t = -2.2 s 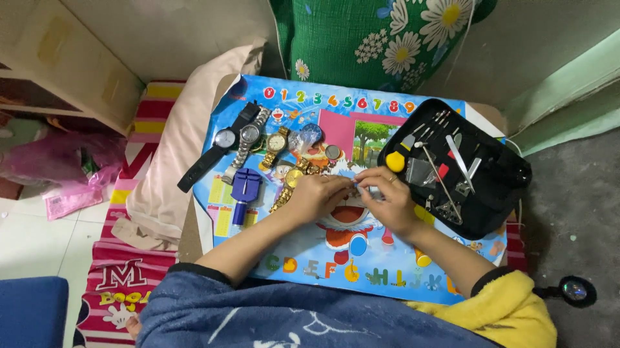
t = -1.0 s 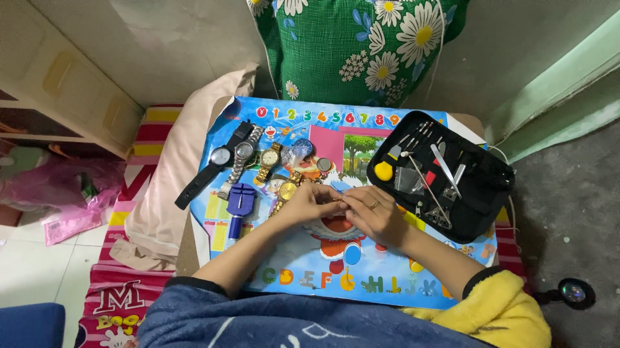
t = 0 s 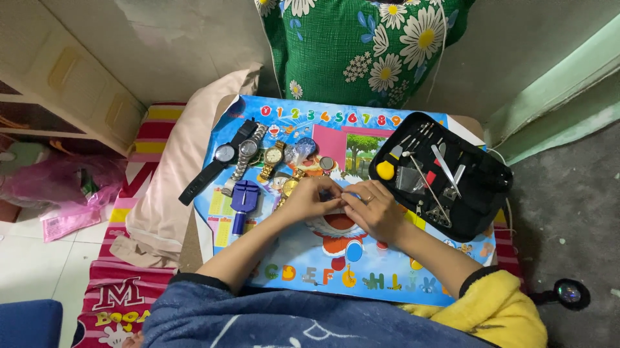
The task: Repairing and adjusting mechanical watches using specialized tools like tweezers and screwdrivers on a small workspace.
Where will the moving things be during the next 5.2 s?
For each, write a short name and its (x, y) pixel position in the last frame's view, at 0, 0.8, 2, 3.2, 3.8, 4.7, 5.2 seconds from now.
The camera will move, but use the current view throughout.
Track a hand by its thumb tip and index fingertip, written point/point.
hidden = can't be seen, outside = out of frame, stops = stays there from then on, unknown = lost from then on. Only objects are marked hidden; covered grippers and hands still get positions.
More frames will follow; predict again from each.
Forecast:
small metal watchmaker's hammer: (429, 188) (422, 178) (376, 219) (365, 216) (414, 171) (417, 181) (417, 181)
left hand: (340, 205)/(337, 200) (339, 212)/(336, 204) (339, 210)/(336, 205) (339, 212)/(337, 206) (341, 189)/(339, 185) (351, 197)/(346, 194) (353, 203)/(349, 200)
right hand: (343, 202)/(342, 194) (423, 185)/(427, 177) (387, 224)/(385, 219) (382, 224)/(377, 217) (422, 189)/(421, 180) (361, 204)/(356, 188) (361, 204)/(353, 191)

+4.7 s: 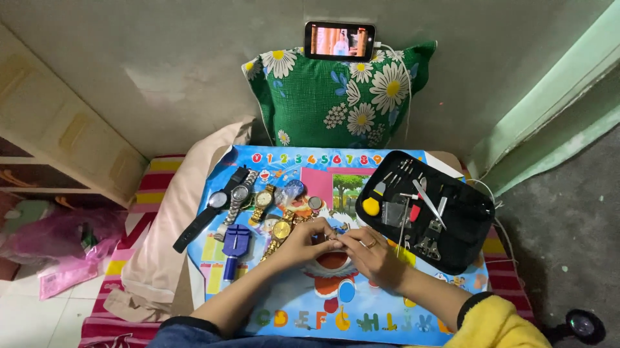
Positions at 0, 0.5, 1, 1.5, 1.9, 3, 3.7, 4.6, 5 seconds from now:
left hand: (338, 246)/(333, 243) (340, 252)/(336, 248) (339, 247)/(338, 242) (332, 230)/(332, 228) (333, 232)/(334, 229) (334, 238)/(334, 234) (328, 234)/(327, 230) stops
right hand: (348, 252)/(341, 236) (348, 252)/(338, 240) (342, 249)/(342, 245) (333, 262)/(338, 267) (333, 264)/(335, 265) (347, 244)/(354, 250) (329, 266)/(328, 265) (348, 252)/(349, 263) (350, 245)/(353, 251)

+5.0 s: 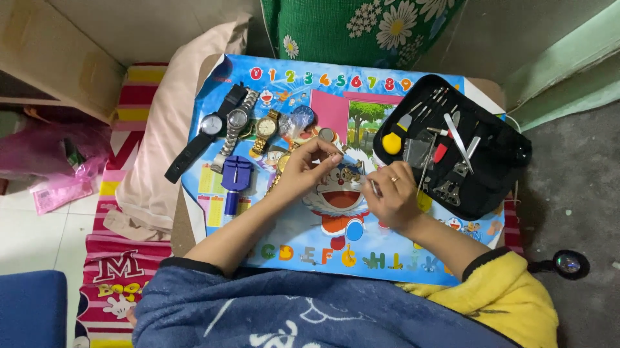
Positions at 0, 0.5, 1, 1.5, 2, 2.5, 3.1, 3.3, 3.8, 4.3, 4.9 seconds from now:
right hand: (366, 175)/(369, 182) (356, 169)/(355, 170) (361, 168)/(360, 170) (360, 167)/(358, 168) (362, 164)/(357, 165) (353, 175)/(351, 174) (350, 177)/(349, 172) (350, 171)/(350, 168) (339, 188)/(342, 185) (327, 224)/(331, 213) (337, 220)/(328, 220)

